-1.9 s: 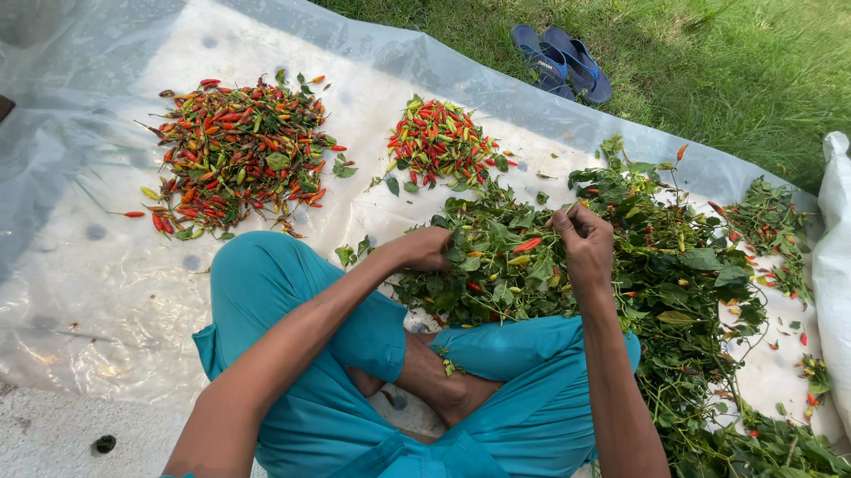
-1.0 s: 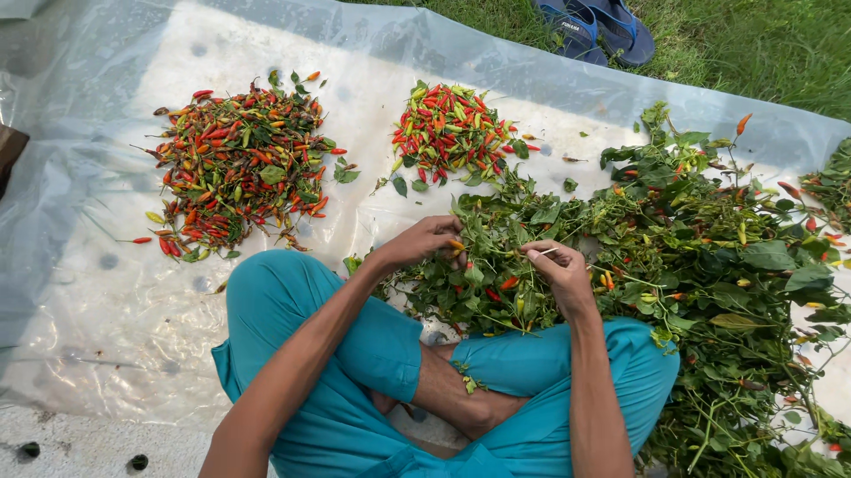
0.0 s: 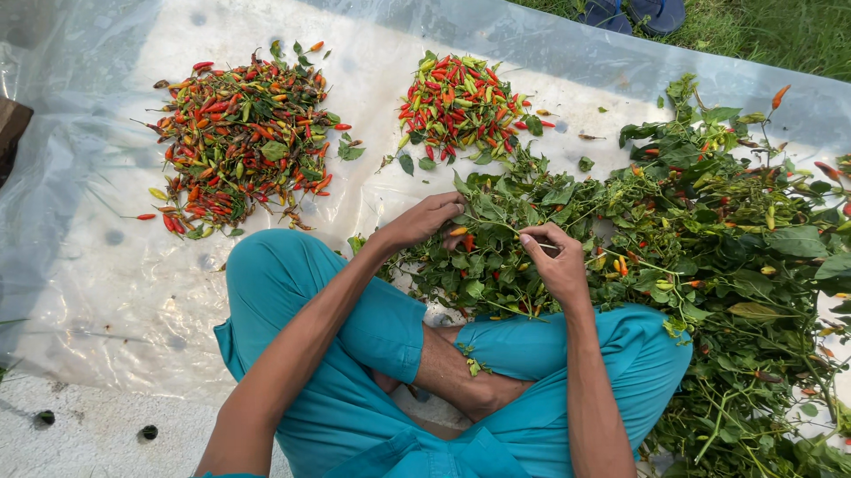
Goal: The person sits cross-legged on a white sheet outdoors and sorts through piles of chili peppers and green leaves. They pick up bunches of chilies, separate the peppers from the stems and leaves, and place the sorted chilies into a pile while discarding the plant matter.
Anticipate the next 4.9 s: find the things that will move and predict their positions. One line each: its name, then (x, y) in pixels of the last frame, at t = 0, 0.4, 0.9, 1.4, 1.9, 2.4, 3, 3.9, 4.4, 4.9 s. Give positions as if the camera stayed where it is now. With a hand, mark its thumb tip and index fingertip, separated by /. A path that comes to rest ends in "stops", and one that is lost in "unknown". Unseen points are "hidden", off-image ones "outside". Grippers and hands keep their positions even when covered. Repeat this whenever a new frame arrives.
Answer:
leafy chili branch: (489, 223) (489, 226) (488, 229) (495, 220) (503, 241) (490, 247) (498, 239) (491, 259) (494, 258) (500, 242)
left hand: (462, 210)/(468, 223) (462, 212)/(459, 223) (453, 210)/(476, 205) (454, 198)/(466, 194) (486, 217)/(486, 229) (474, 236)/(467, 235) (461, 214)/(478, 218) (483, 237)/(479, 254) (477, 230)/(486, 243) (451, 188)/(457, 191)
right hand: (523, 238)/(519, 235) (517, 241)/(515, 238) (508, 245)/(506, 243) (525, 238)/(521, 236) (513, 246)/(511, 246) (506, 252)/(503, 252) (516, 243)/(513, 246) (508, 247)/(505, 249) (517, 242)/(515, 244) (527, 242)/(521, 243)

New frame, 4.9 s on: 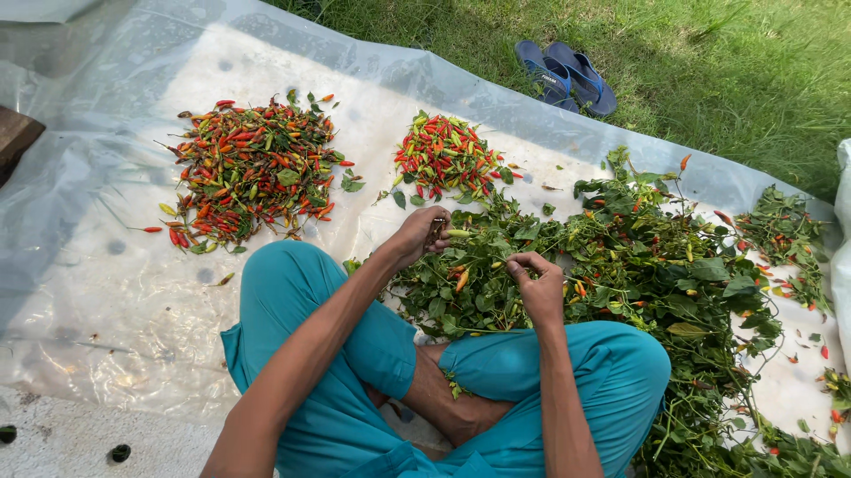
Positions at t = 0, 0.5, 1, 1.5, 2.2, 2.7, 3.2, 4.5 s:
handful of withered chilies: (437, 228) (460, 243) hidden hidden hidden hidden hidden hidden
left hand: (446, 214)/(450, 218) (464, 229)/(473, 243) (477, 236)/(479, 248) (467, 254)/(480, 257) (452, 225)/(462, 225) (487, 234)/(475, 250) (464, 253)/(466, 247) (461, 254)/(446, 259)
right hand: (509, 260)/(504, 260) (499, 262)/(497, 263) (495, 265)/(494, 265) (492, 265)/(491, 266) (504, 254)/(499, 255) (507, 249)/(502, 249) (503, 255)/(501, 257) (498, 260)/(497, 262)

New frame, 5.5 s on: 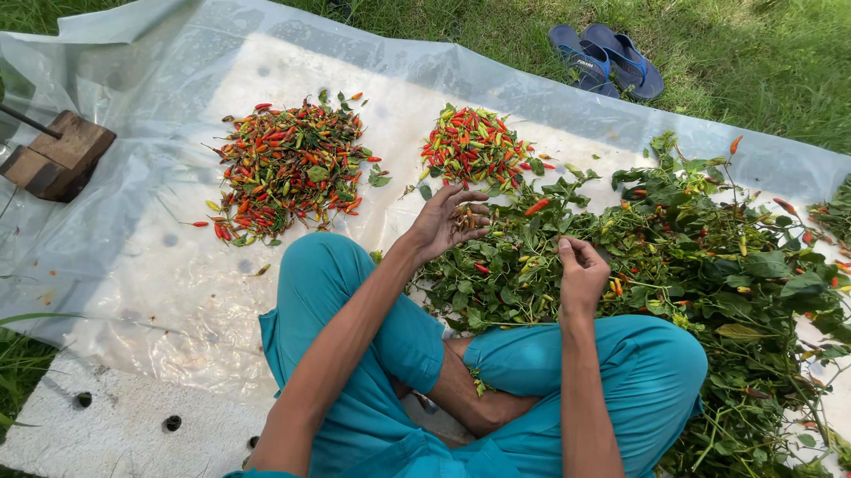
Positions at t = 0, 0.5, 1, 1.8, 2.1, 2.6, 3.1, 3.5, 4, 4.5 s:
leafy chili branch: (535, 232) (520, 238) (516, 250) (511, 238) (509, 240) (512, 253) (515, 259) (518, 257) (513, 265) (506, 264)
left hand: (460, 183)/(486, 196) (350, 103)/(365, 128) (350, 106)/(346, 105) (483, 232)/(492, 233) (481, 233)/(491, 231) (475, 217)/(485, 209) (477, 236)/(495, 234) (484, 240)/(505, 244) (506, 256)/(510, 258) (504, 256)/(518, 249)
right hand: (563, 241)/(558, 239) (543, 246)/(543, 243) (538, 251)/(533, 248) (517, 257)/(514, 255) (511, 262)/(506, 261) (528, 257)/(526, 257) (530, 258)/(527, 260) (532, 258)/(532, 258) (527, 252)/(524, 254) (522, 253)/(521, 251)

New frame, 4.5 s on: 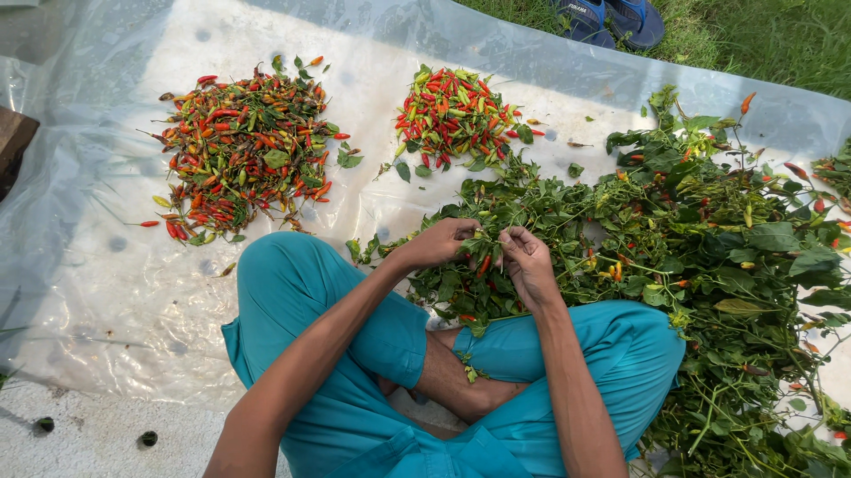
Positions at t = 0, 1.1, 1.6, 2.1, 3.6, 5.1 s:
leafy chili branch: (487, 250) (486, 237) (506, 222) (501, 225) (495, 239) (498, 230)
small bunch of fresh red chilies: hidden (471, 244) (429, 208) (446, 110) hidden hidden
left hand: (484, 243)/(499, 233) (474, 244)/(475, 255) (427, 178)/(454, 185) (466, 119)/(445, 87) (477, 241)/(498, 228) (464, 220)/(483, 224)
right hand: (504, 236)/(503, 234) (492, 243)/(494, 243) (524, 231)/(525, 231) (520, 232)/(519, 232) (505, 237)/(504, 238) (486, 255)/(490, 258)

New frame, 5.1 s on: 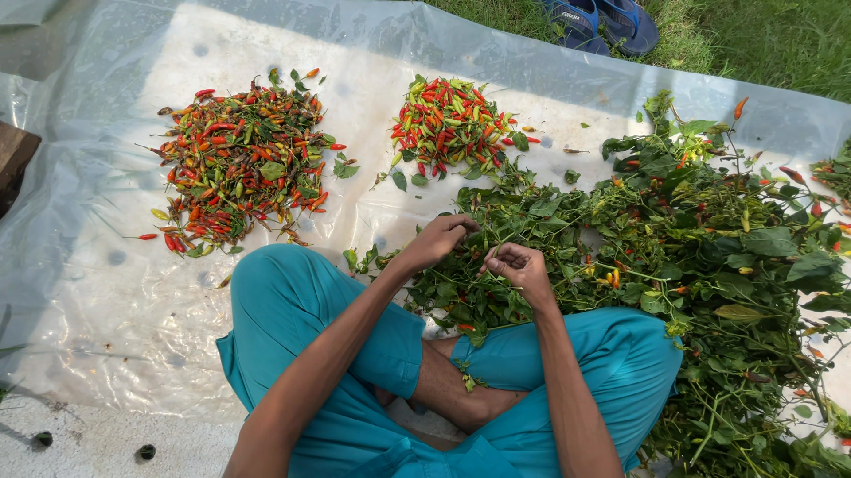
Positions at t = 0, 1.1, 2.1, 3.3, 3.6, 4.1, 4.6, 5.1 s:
leafy chili branch: (495, 235) (494, 236) (493, 235) (516, 253) (513, 251) (510, 261) (490, 243) (482, 235)
left hand: (461, 226)/(480, 229) (478, 232)/(481, 243) (470, 230)/(487, 214) (464, 229)/(448, 217) (429, 240)/(420, 240) (222, 70)/(245, 66) (417, 188)/(430, 180) (452, 214)/(465, 212)
right hand: (483, 260)/(488, 263) (480, 262)/(486, 269) (492, 255)/(495, 259) (520, 240)/(517, 244) (519, 239)/(521, 246) (514, 242)/(517, 248) (483, 262)/(479, 259) (477, 270)/(468, 271)

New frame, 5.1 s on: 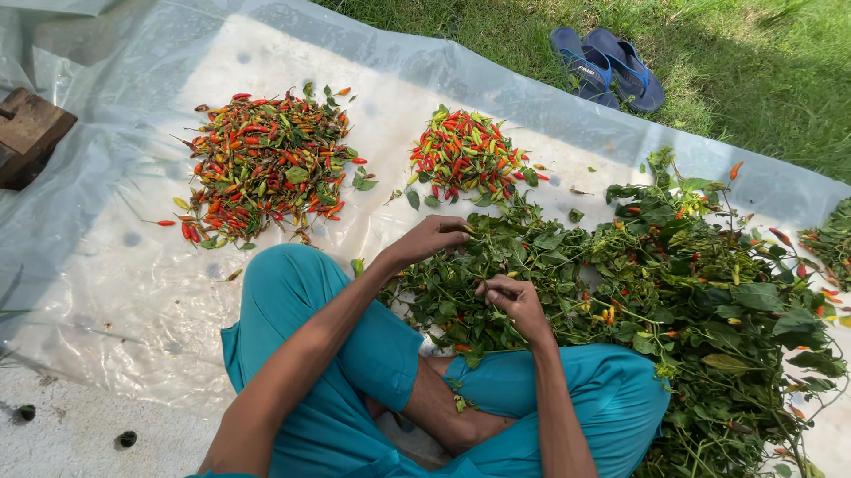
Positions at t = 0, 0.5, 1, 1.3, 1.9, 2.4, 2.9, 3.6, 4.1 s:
leafy chili branch: (492, 259) (494, 253) (495, 254) (507, 252) (512, 258) (512, 256) (515, 258) (525, 259) (541, 230)
left hand: (466, 236)/(478, 235) (471, 251)/(482, 222) (465, 253)/(476, 250) (464, 249)/(486, 241) (471, 224)/(471, 249) (478, 260)/(482, 268) (468, 251)/(481, 242) (471, 244)/(471, 246) (459, 242)/(459, 244)
right hand: (485, 291)/(476, 292) (488, 286)/(479, 287) (485, 289)/(477, 291) (519, 271)/(510, 276) (540, 269)/(528, 265) (547, 269)/(533, 261) (550, 265)/(543, 262) (528, 267)/(524, 260) (557, 245)/(561, 238)

